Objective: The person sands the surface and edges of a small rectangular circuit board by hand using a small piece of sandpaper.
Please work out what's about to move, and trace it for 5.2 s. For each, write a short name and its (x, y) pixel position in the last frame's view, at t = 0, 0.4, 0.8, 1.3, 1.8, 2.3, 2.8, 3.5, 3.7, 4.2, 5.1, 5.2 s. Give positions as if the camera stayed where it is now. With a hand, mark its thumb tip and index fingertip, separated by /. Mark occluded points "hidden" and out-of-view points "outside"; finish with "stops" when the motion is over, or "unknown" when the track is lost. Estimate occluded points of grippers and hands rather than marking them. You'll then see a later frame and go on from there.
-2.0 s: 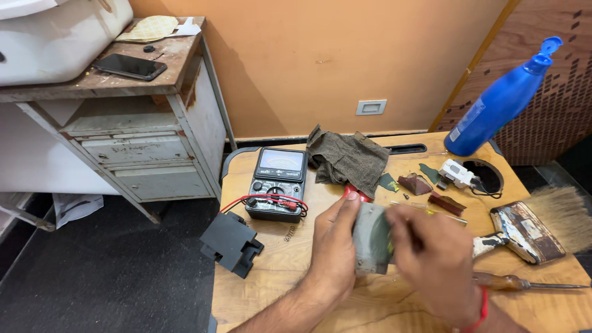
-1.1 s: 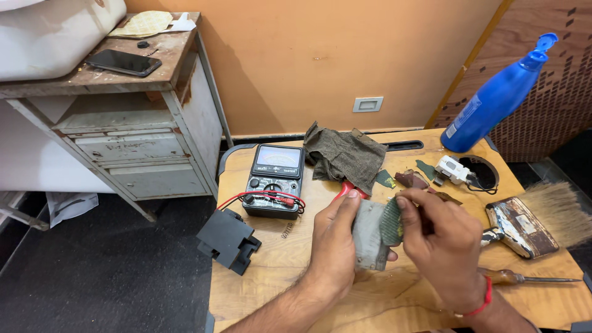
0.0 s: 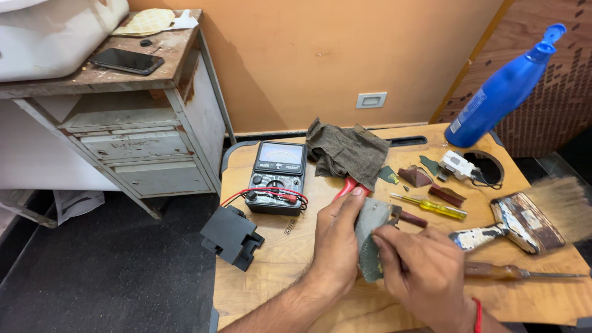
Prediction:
small green sandpaper piece: (371, 258) (372, 260) (386, 237) (375, 248) (391, 228) (369, 260) (391, 221) (388, 221) (372, 249) (384, 226) (379, 237) (381, 230)
left hand: (355, 191)/(377, 196) (357, 192)/(379, 202) (355, 191)/(377, 199) (356, 191)/(378, 199) (353, 200)/(374, 214) (356, 191)/(376, 200) (348, 197)/(371, 208) (347, 192)/(369, 202) (350, 188)/(373, 192) (347, 190)/(367, 203) stops
right hand: (387, 231)/(387, 224) (386, 239)/(386, 229) (398, 216)/(400, 209) (387, 227)/(388, 221) (400, 211)/(404, 203) (383, 236)/(383, 229) (400, 204)/(402, 196) (396, 207)/(398, 202) (383, 227)/(385, 217) (393, 214)/(394, 207) (388, 215)/(390, 206) (391, 217)/(391, 210)

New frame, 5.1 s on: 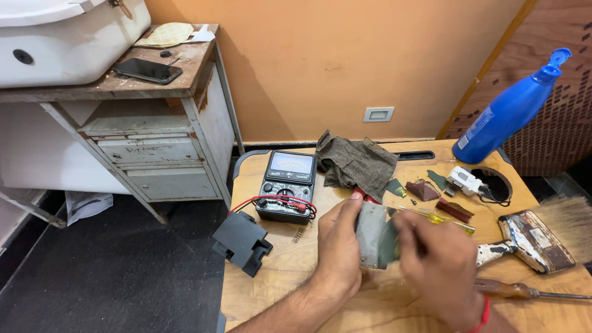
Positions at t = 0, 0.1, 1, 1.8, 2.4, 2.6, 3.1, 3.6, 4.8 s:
small grey rectangular circuit board: (373, 236) (372, 233) (377, 237) (378, 238) (378, 238) (377, 233) (373, 235) (375, 230) (384, 250)
small green sandpaper piece: (388, 242) (391, 235) (386, 247) (398, 226) (393, 236) (375, 263) (396, 233) (375, 260) (396, 232)
left hand: (353, 197)/(372, 209) (355, 195)/(373, 209) (357, 194)/(378, 208) (357, 203)/(379, 212) (355, 203)/(374, 214) (356, 196)/(374, 205) (356, 196)/(374, 210) (356, 193)/(375, 209) (365, 208)/(392, 213)
right hand: (398, 221)/(400, 212) (400, 223)/(401, 217) (399, 221)/(401, 214) (407, 214)/(406, 209) (401, 214)/(404, 205) (387, 239)/(388, 230) (402, 218)/(405, 211) (386, 236)/(388, 229) (402, 216)/(406, 206)

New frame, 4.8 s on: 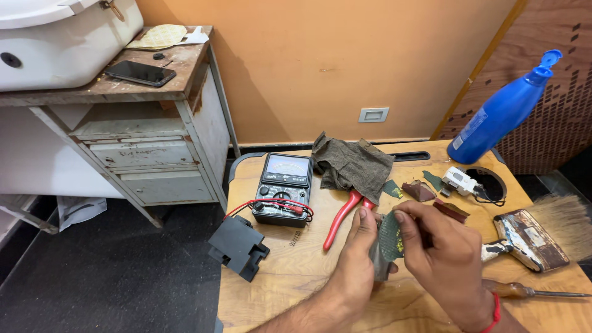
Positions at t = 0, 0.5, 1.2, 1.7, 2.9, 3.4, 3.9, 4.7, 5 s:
small grey rectangular circuit board: (380, 253) (375, 232) (370, 231) (371, 243) (375, 237) (361, 231) (364, 231) (365, 238) (357, 227)
small green sandpaper piece: (391, 236) (374, 258) (370, 253) (375, 241) (404, 230) (391, 232) (383, 240) (369, 234) (361, 245)
left hand: (360, 212)/(387, 216) (343, 202)/(381, 210) (337, 203)/(384, 207) (341, 204)/(393, 214) (336, 208)/(386, 194) (329, 198)/(370, 191) (338, 202)/(378, 190) (340, 206)/(383, 202) (334, 200)/(372, 196)
right hand: (397, 219)/(400, 209) (382, 233)/(386, 224) (380, 229)/(381, 220) (387, 219)/(388, 211) (414, 207)/(416, 200) (400, 241)/(397, 215) (391, 243)/(378, 223) (379, 220)/(384, 217) (369, 228)/(375, 225)

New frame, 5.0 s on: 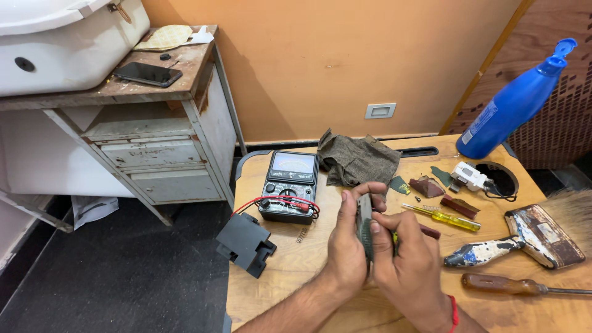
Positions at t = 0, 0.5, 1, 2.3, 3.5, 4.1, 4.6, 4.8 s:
small grey rectangular circuit board: (364, 222) (373, 233) (375, 227) (375, 230) (377, 242) stops
small green sandpaper piece: (369, 240) (377, 231) (381, 252) (378, 254) (380, 239) stops
left hand: (341, 195)/(380, 191) (353, 195)/(392, 196) (351, 194)/(394, 191) (356, 197)/(397, 194) (364, 208)/(400, 204) (368, 205)/(397, 209) (370, 203)/(400, 208) (370, 203)/(403, 207)
right hand: (377, 223)/(382, 220) (385, 219)/(392, 219) (390, 234)/(393, 228) (386, 232)/(390, 235) (393, 216)/(399, 219) (386, 225)/(393, 226) stops

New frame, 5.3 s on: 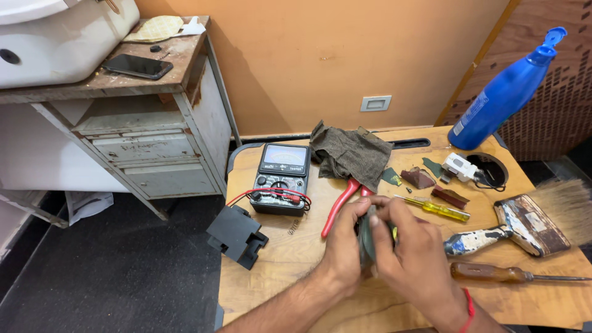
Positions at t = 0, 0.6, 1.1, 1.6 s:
small grey rectangular circuit board: (364, 239) (365, 244) (364, 238) (371, 251)
left hand: (360, 205)/(386, 208) (361, 202)/(393, 205) (359, 199)/(390, 204) (365, 207)/(398, 207)
right hand: (375, 225)/(381, 223) (378, 221)/(383, 220) (376, 219)/(381, 217) (386, 220)/(389, 219)

